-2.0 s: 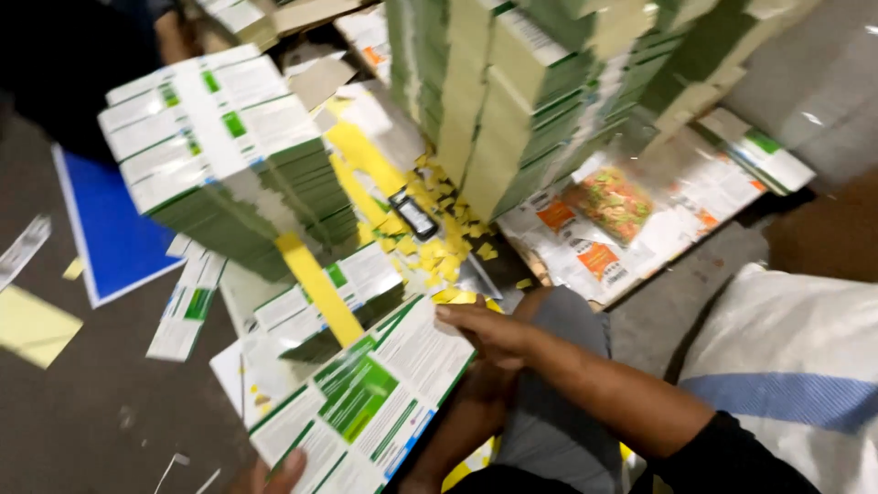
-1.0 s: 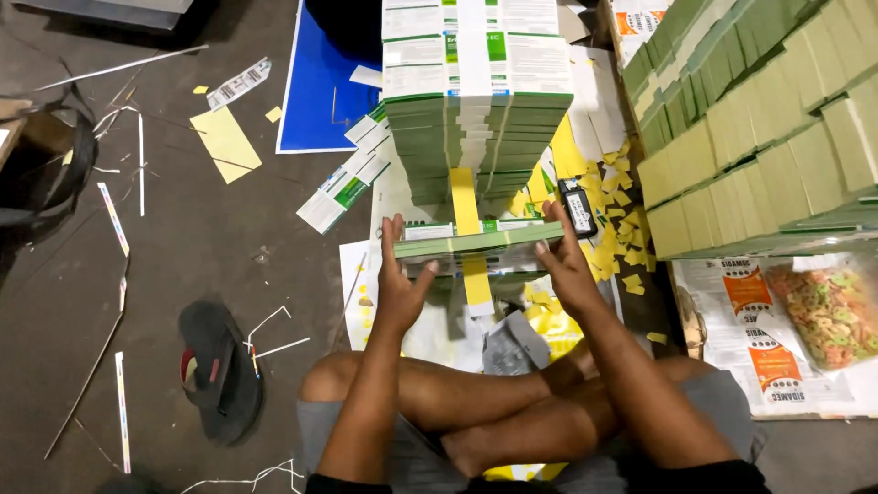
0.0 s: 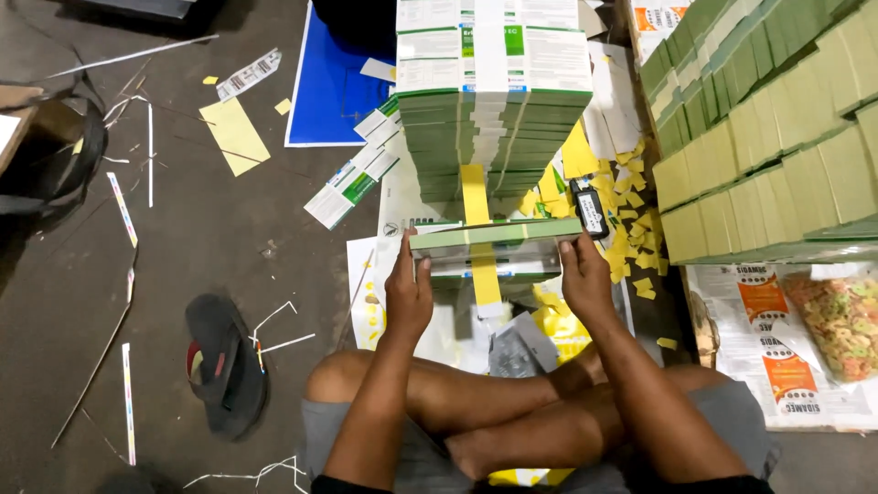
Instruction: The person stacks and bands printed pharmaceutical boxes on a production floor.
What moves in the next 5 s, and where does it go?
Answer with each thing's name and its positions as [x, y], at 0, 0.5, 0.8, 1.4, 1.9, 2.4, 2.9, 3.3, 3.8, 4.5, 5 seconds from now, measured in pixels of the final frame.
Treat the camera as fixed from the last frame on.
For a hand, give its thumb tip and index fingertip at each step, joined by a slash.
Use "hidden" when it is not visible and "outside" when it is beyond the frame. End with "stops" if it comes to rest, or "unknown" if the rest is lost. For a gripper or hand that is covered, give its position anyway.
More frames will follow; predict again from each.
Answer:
stack of green and white printed labels: [495, 242] [494, 241] [494, 241] [490, 243] [486, 249] [483, 246] [484, 249] [477, 255] stops
left hand: [423, 260]/[403, 230] [418, 263]/[405, 238] [420, 266]/[408, 244] [405, 264]/[403, 246] [411, 258]/[409, 254] [410, 257]/[405, 253] [413, 257]/[406, 253] [423, 300]/[431, 217] [416, 298]/[433, 221] [451, 291]/[455, 241] [449, 290]/[453, 243]
right hand: [563, 244]/[565, 225] [565, 244]/[567, 230] [565, 248]/[567, 229] [564, 246]/[565, 240] [565, 244]/[559, 243] [558, 242]/[557, 242] [556, 242]/[563, 234] [524, 300]/[503, 214] [529, 294]/[491, 215] [531, 294]/[493, 214] [461, 212]/[476, 202]

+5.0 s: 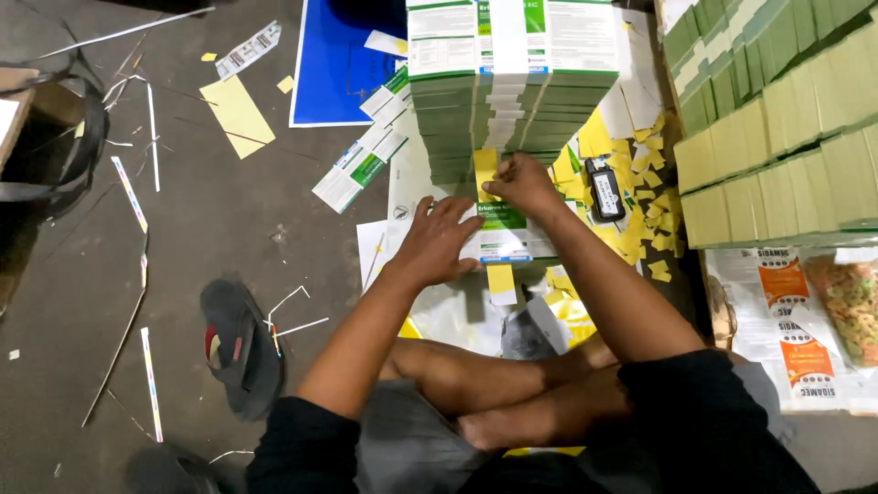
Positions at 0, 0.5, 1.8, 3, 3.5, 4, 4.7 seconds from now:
yellow-backed white banding strip: [492, 206] [495, 242] [491, 241] [488, 233] [490, 225] stops
right hand: [487, 186]/[503, 175] [505, 215]/[504, 185] [504, 246]/[500, 236] [500, 270]/[501, 262] [492, 231]/[501, 227] [489, 230]/[499, 226] [488, 206]/[507, 167]

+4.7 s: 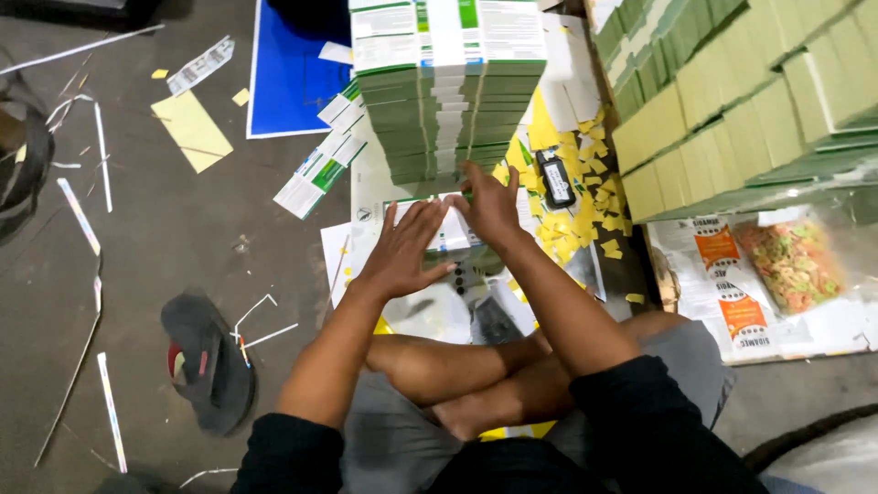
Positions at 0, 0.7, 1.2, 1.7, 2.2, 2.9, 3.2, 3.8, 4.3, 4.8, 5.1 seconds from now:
yellow-backed white banding strip: hidden hidden hidden [617, 108] [483, 231] [447, 211] [470, 236] [472, 208] [481, 211] [456, 213] [468, 221]
left hand: [451, 269]/[441, 204] [349, 227]/[337, 223] [358, 221]/[353, 214] [357, 219]/[355, 213] [457, 267]/[464, 261] [454, 278]/[459, 279] [457, 275]/[463, 277] [460, 275]/[459, 273] [471, 284]/[472, 279] stops
right hand: [446, 204]/[462, 166] [533, 164]/[526, 152] [527, 159]/[530, 156] [586, 133]/[594, 124] [487, 270]/[495, 268] [472, 285]/[475, 259] [475, 281]/[479, 251] [482, 277]/[486, 251] [483, 278]/[491, 253] [479, 281]/[490, 262] [476, 285]/[486, 259]

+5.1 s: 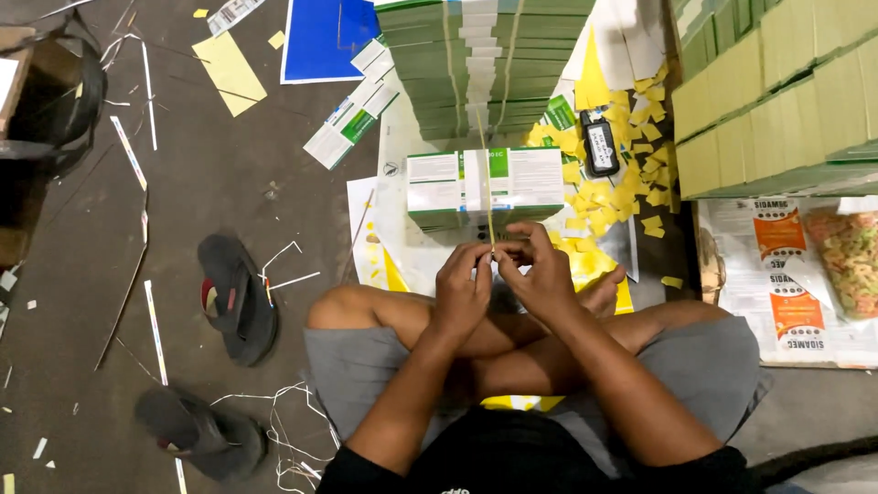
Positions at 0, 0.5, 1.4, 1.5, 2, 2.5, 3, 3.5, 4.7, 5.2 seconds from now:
yellow-backed white banding strip: [487, 185] [493, 185] [489, 178] [486, 179] [464, 183] [480, 182] [491, 165] stops
left hand: [486, 256]/[488, 247] [492, 262]/[487, 258] [489, 259]/[492, 255] [490, 257]/[494, 253] [487, 243]/[492, 251] [478, 246]/[478, 255] [448, 242]/[459, 260] [729, 290]/[776, 338] unknown
right hand: [498, 255]/[511, 227] [500, 256]/[508, 228] [500, 250]/[501, 246] [501, 251]/[502, 246] [525, 240]/[522, 241] [580, 214]/[583, 207] [634, 233]/[635, 223] outside unknown

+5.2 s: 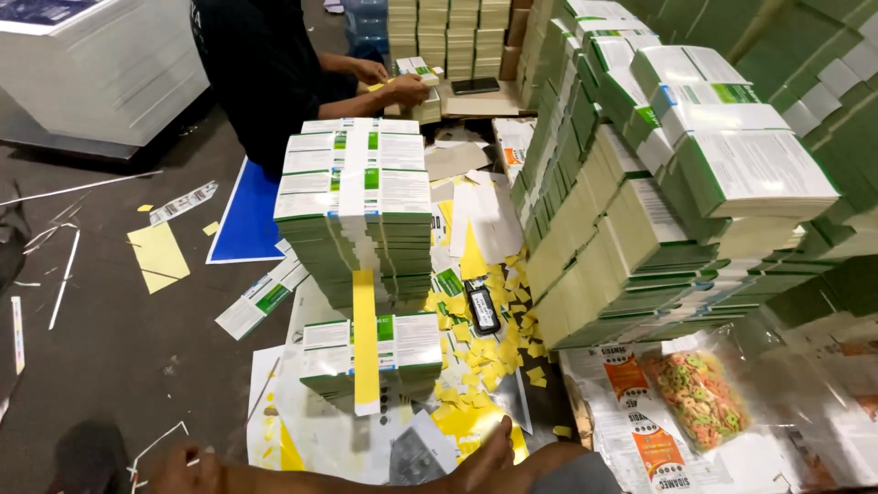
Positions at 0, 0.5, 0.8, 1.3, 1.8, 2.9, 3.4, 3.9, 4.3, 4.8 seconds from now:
stack of green and white printed labels: hidden [733, 328] [453, 373] [386, 349] [370, 348] [387, 340] [389, 343] [384, 347] stops

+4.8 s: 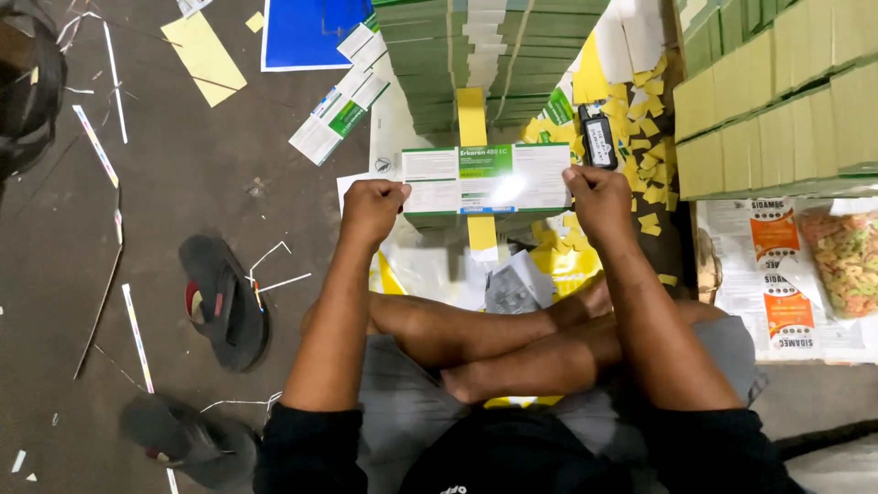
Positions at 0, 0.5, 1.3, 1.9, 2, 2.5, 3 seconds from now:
stack of green and white printed labels: [486, 178] [486, 178] [478, 183] [477, 181] [477, 179] [474, 177] [467, 177]
yellow-backed white banding strip: [477, 174] [477, 174] [477, 174] [477, 174] [477, 174] [468, 162] [458, 191]
left hand: [407, 188]/[404, 192] [409, 188]/[402, 189] [418, 232]/[439, 138] [444, 229]/[450, 155] [445, 224]/[450, 161] [440, 217]/[449, 161] [438, 214]/[447, 165]
right hand: [566, 173]/[571, 169] [566, 173]/[570, 170] [527, 228]/[493, 138] [529, 224]/[492, 135] [529, 223]/[491, 133] [464, 123]/[480, 101] [476, 182]/[466, 164]

